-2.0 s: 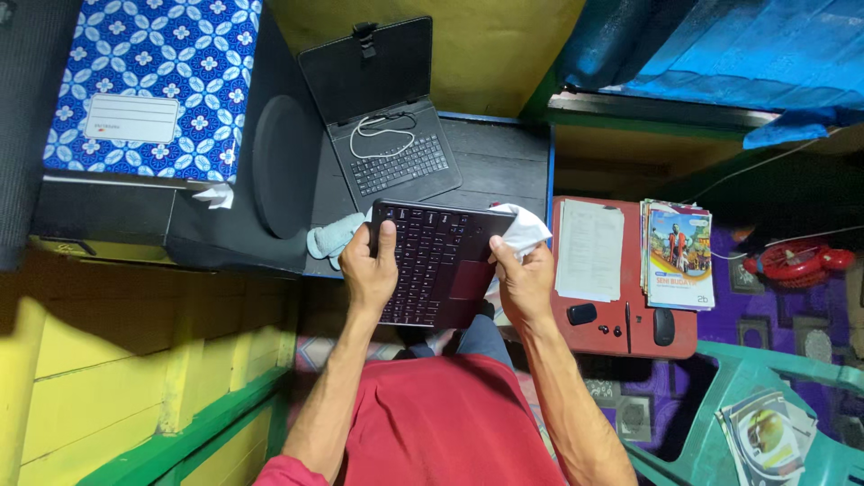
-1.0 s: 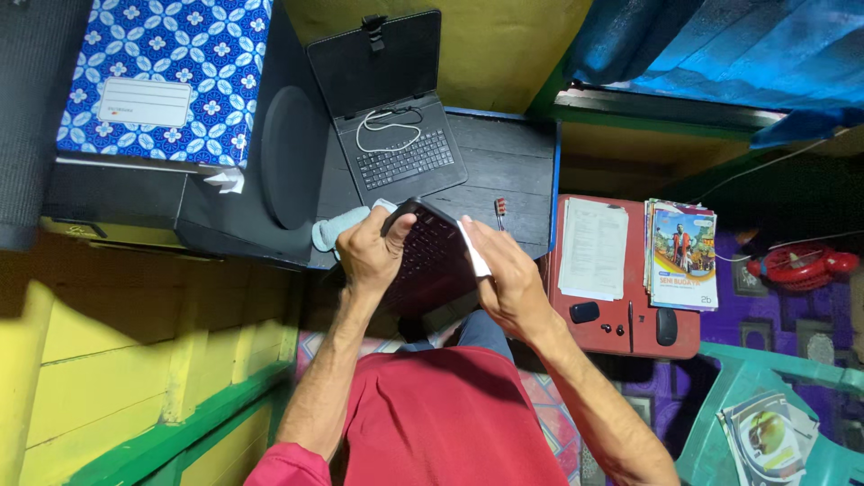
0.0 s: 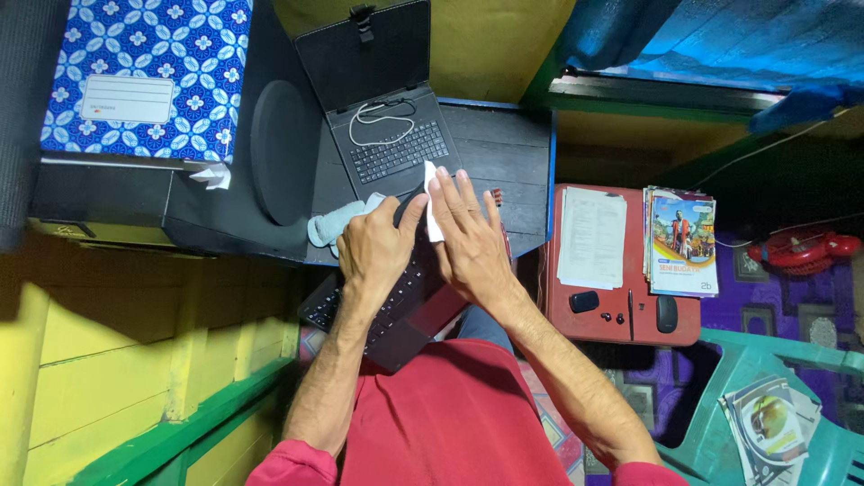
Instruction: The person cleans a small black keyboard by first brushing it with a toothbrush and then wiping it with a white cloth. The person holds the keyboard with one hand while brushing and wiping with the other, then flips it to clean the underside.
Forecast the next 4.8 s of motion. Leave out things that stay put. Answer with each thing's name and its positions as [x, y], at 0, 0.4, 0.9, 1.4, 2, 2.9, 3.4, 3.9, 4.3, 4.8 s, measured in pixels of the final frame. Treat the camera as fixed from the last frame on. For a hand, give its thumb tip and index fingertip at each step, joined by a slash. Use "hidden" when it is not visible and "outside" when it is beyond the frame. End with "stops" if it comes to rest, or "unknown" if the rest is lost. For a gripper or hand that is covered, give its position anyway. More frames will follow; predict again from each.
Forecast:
small black keyboard with touchpad: [398, 290] [391, 265] [433, 244] [456, 232] [454, 212] [455, 238] [458, 238] [425, 209] [442, 208] [454, 222]
folded white wipe: [436, 203] [479, 240] [514, 251] [515, 234] [446, 256] [453, 244] [434, 215] [463, 286] [469, 243] [429, 188]
left hand: [424, 198]/[399, 218] [392, 177]/[369, 208] [383, 166]/[392, 202] [456, 217]/[416, 191] [408, 211]/[427, 211] [377, 207]/[396, 199] [379, 197]/[402, 190] [337, 171]/[366, 168] [352, 166]/[382, 162] [368, 178]/[399, 170]
right hand: [443, 239]/[438, 183] [486, 271]/[478, 225] [505, 249]/[494, 248] [490, 233]/[485, 238] [459, 281]/[445, 240] [452, 278]/[438, 230] [429, 254]/[423, 198] [475, 307]/[453, 272] [474, 267]/[466, 225] [423, 229]/[407, 175]

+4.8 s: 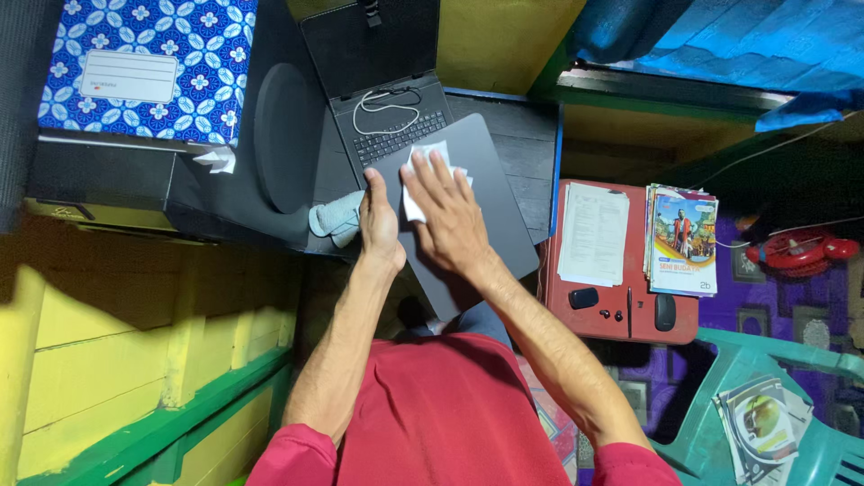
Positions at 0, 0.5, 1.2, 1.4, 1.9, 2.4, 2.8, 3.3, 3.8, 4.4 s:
small black keyboard with touchpad: [454, 216] [412, 223] [354, 243] [358, 243] [381, 235] [439, 220] [432, 202] [411, 208] [364, 286] [339, 307]
folded white wipe: [429, 181] [465, 213] [484, 218] [473, 228] [484, 233] stops
crumpled white cloth: [374, 211] [374, 211] [374, 211] [374, 211] [374, 211] [374, 211] [374, 211] [374, 211] [374, 211] [352, 210]
left hand: [367, 171]/[399, 162] [330, 189]/[361, 181] [264, 220]/[288, 213] [264, 224]/[292, 215] [316, 220]/[339, 214] [473, 283]/[460, 241] [444, 269]/[428, 252] [386, 229]/[381, 213] [336, 286]/[342, 279] [315, 311]/[319, 303]
right hand: [423, 223]/[407, 167] [461, 245]/[454, 201] [479, 230]/[489, 194] [456, 255]/[469, 210] [464, 228]/[449, 230] [494, 206]/[461, 213] [504, 207]/[477, 200] [473, 237]/[455, 233] [430, 218]/[427, 223] [375, 217]/[400, 184]

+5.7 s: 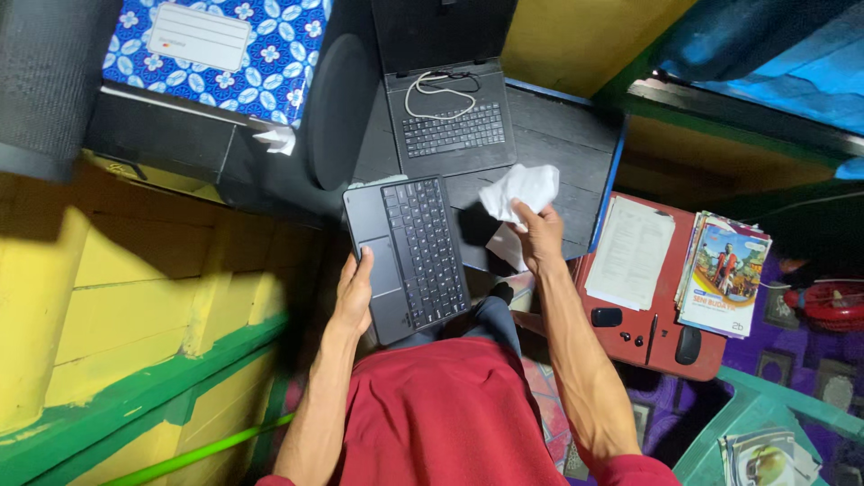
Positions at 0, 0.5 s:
small black keyboard with touchpad: [406, 258] [457, 250]
crumpled white cloth: [518, 193] [461, 213]
left hand: [367, 249]/[380, 237] [427, 226]/[433, 209]
right hand: [513, 197]/[518, 190] [478, 234]/[464, 198]

